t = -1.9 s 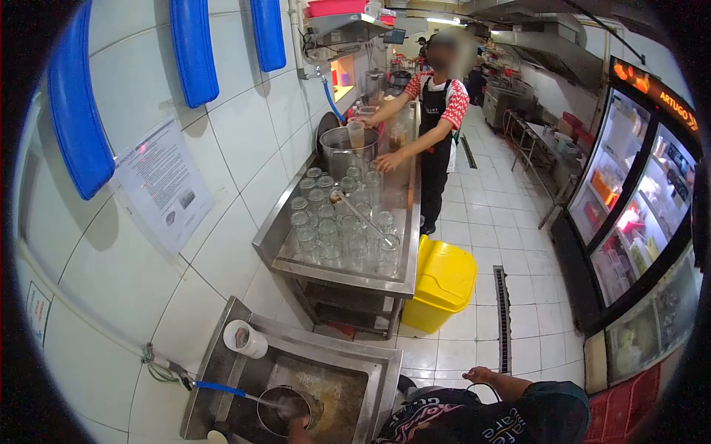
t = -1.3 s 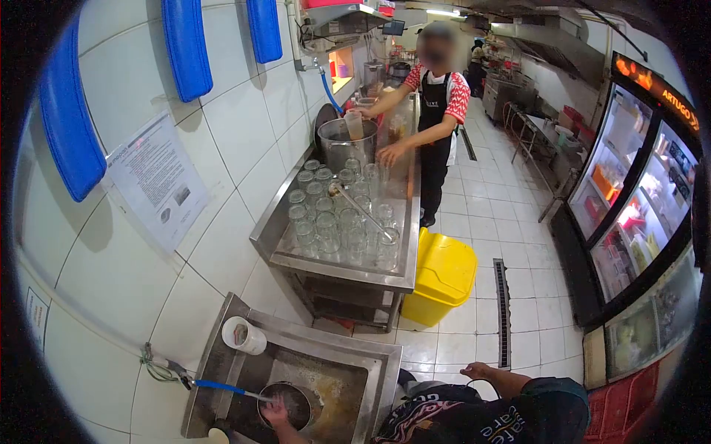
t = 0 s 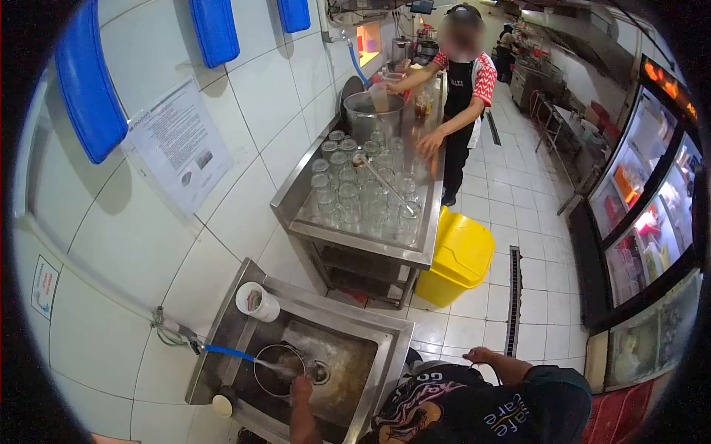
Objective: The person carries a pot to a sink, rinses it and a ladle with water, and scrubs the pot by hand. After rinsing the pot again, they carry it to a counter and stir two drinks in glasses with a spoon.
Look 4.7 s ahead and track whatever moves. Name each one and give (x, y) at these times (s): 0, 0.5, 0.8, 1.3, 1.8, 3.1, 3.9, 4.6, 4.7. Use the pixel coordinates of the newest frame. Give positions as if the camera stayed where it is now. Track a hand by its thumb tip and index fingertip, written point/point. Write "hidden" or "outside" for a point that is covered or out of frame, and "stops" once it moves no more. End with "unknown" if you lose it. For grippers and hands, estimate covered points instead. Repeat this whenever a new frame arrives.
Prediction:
stainless steel pot with handle: (281, 370) (296, 369) (287, 360) (300, 372) (311, 374) (297, 375) (309, 375) (315, 407) (315, 404)
left hand: (309, 379)/(307, 383) (323, 376)/(322, 379) (306, 373)/(307, 372) (264, 367)/(276, 377) (258, 375)/(274, 371) (271, 361)/(270, 371) (261, 373)/(272, 388) (260, 376)/(273, 379) (256, 363)/(267, 366)
right hand: (460, 358)/(468, 358) (461, 345)/(469, 346) (457, 346)/(465, 347) (457, 345)/(466, 345) (455, 346)/(462, 350) (457, 343)/(461, 343) (455, 324)/(456, 323) (317, 357)/(322, 358) (328, 347)/(329, 344)

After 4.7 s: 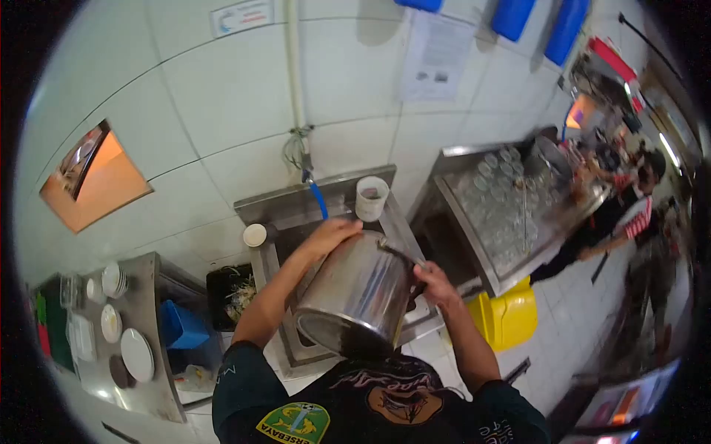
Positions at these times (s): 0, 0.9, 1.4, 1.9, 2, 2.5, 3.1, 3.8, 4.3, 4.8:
stainless steel pot with handle: (357, 295) (438, 423) outside (475, 443) (490, 435) (552, 393) (595, 349) (591, 333) (607, 293) (620, 214)
left hand: (359, 227)/(358, 237) (294, 177)/(296, 174) (505, 251)/(504, 252) (491, 356)/(481, 358) (477, 357)/(466, 358) (553, 311)/(548, 313) (548, 326)/(543, 332) (563, 272)/(561, 275) (564, 301)/(560, 306) (606, 243)/(602, 245)
right hand: (416, 267)/(412, 267) outside outside outside outside (549, 409)/(546, 416) (597, 352)/(596, 357) (594, 342)/(594, 343) (614, 286)/(613, 291) (632, 214)/(631, 218)

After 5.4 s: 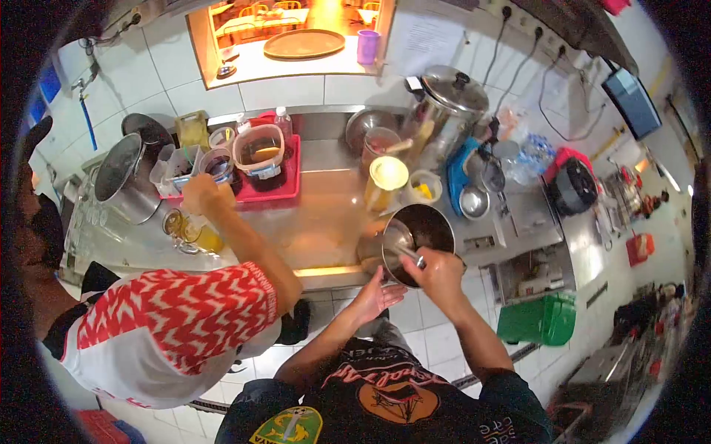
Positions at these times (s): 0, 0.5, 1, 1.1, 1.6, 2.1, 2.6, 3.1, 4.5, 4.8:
stainless steel pot with handle: (413, 244) (400, 236) stops
long metal spoon: hidden hidden hidden hidden (403, 152) outside outside (111, 357) (139, 221) (166, 222)
left hand: (379, 268)/(397, 275) (380, 254)/(398, 262) (337, 313)/(346, 308) (336, 324)/(344, 317) (319, 359)/(328, 350) outside/(263, 437) outside (136, 390)/(141, 386) (134, 310)/(139, 315) (134, 286)/(138, 290)
right hand: (406, 260)/(424, 265) (407, 191)/(407, 193) (389, 147)/(389, 145) (392, 140)/(392, 137) (411, 144)/(407, 144) outside (170, 441)/(171, 441) (118, 358)/(118, 356) (137, 219)/(145, 217) (165, 223)/(170, 224)

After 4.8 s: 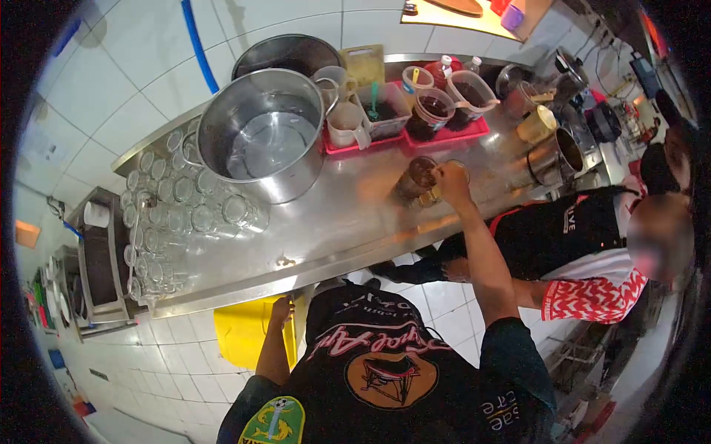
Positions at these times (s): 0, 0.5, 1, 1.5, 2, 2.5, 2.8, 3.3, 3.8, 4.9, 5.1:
long metal spoon: (431, 170) (430, 168) (431, 167) (433, 166) (439, 165) (454, 160) (458, 173) (446, 176) (458, 175) outside outside
left hand: (289, 298)/(292, 300) (287, 306)/(290, 308) (289, 298)/(293, 298) (295, 294)/(297, 292) (304, 316)/(306, 317) (306, 325)/(308, 322) (298, 304)/(303, 300) (302, 271)/(309, 269) (287, 295)/(294, 297) outside outside
right hand: (437, 170)/(441, 171) (436, 166)/(440, 169) (436, 164)/(439, 168) (440, 159)/(443, 163) (447, 150)/(452, 158) (469, 133)/(467, 140) (488, 164)/(483, 170) (484, 177)/(475, 182) (494, 178)/(485, 181) outside unknown

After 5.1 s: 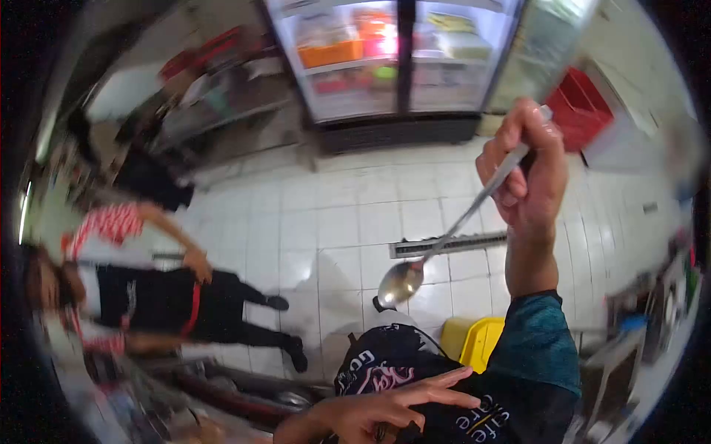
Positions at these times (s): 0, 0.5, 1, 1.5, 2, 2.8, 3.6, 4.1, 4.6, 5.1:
long metal spoon: (458, 224) (641, 327) (571, 273) (471, 294) (437, 298) hidden outside outside outside outside
left hand: outside/(429, 439) (420, 400)/(467, 412) (417, 424)/(422, 422) (437, 418)/(471, 403) (364, 352)/(390, 350) outside outside outside (392, 375)/(390, 366) (421, 420)/(417, 411)

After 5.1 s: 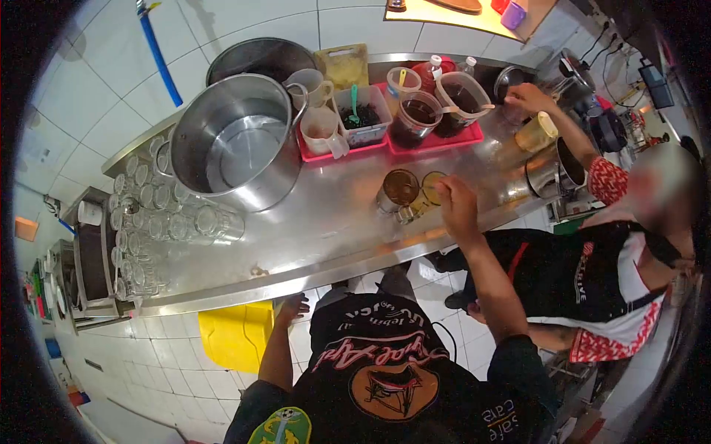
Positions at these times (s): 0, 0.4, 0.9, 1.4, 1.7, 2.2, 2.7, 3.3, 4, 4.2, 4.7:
long metal spoon: (428, 189) (408, 189) (410, 183) (410, 174) (414, 168) (411, 172) (429, 177) (427, 188) (440, 200) (447, 223) (518, 378)
left hand: (300, 296)/(307, 302) (288, 321)/(294, 324) (288, 322)/(293, 326) (292, 324)/(297, 327) (289, 318)/(294, 321) (293, 313)/(297, 317) (295, 298)/(300, 303) (292, 304)/(296, 310) (296, 296)/(300, 301) (302, 293)/(306, 300) (467, 420)/(457, 419)
right hand: (441, 185)/(440, 183) (413, 187)/(416, 191) (418, 182)/(421, 183) (419, 167)/(421, 172) (421, 159)/(423, 164) (419, 166)/(420, 169) (466, 180)/(458, 183) (463, 193)/(450, 196) (479, 208)/(466, 209) (497, 236)/(484, 237) (548, 396)/(535, 393)

